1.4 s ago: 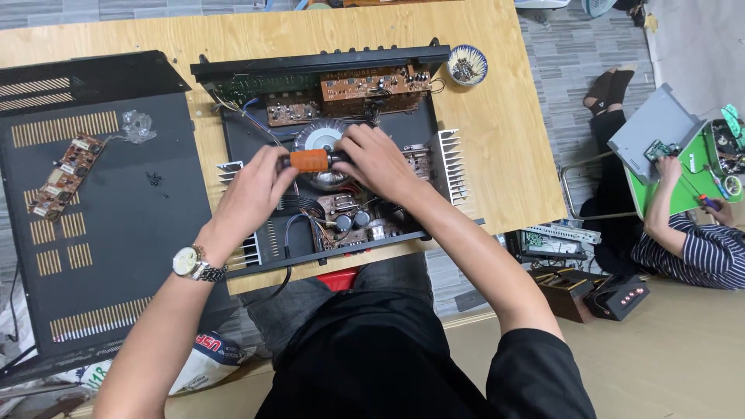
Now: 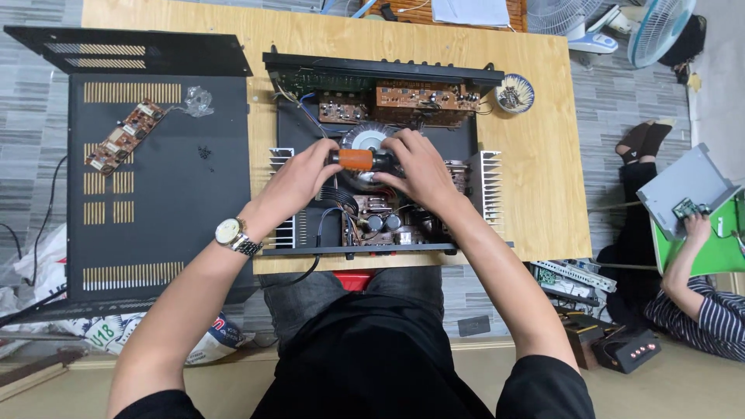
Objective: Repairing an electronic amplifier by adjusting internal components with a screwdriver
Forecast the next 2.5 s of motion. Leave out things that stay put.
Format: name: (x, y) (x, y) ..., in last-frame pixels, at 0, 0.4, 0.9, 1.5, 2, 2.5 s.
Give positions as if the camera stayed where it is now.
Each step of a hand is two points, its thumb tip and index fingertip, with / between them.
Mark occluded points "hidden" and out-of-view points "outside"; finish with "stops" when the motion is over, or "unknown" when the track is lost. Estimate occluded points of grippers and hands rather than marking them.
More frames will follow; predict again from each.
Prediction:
left hand: (341, 170)/(341, 151) (339, 170)/(339, 153) (342, 166)/(342, 148) (342, 168)/(347, 144) (348, 169)/(346, 144) (334, 142)/(341, 150)
right hand: (374, 174)/(381, 148) (375, 177)/(382, 152) (380, 163)/(384, 151) (378, 176)/(382, 146) (383, 158)/(383, 151) (381, 171)/(385, 149)

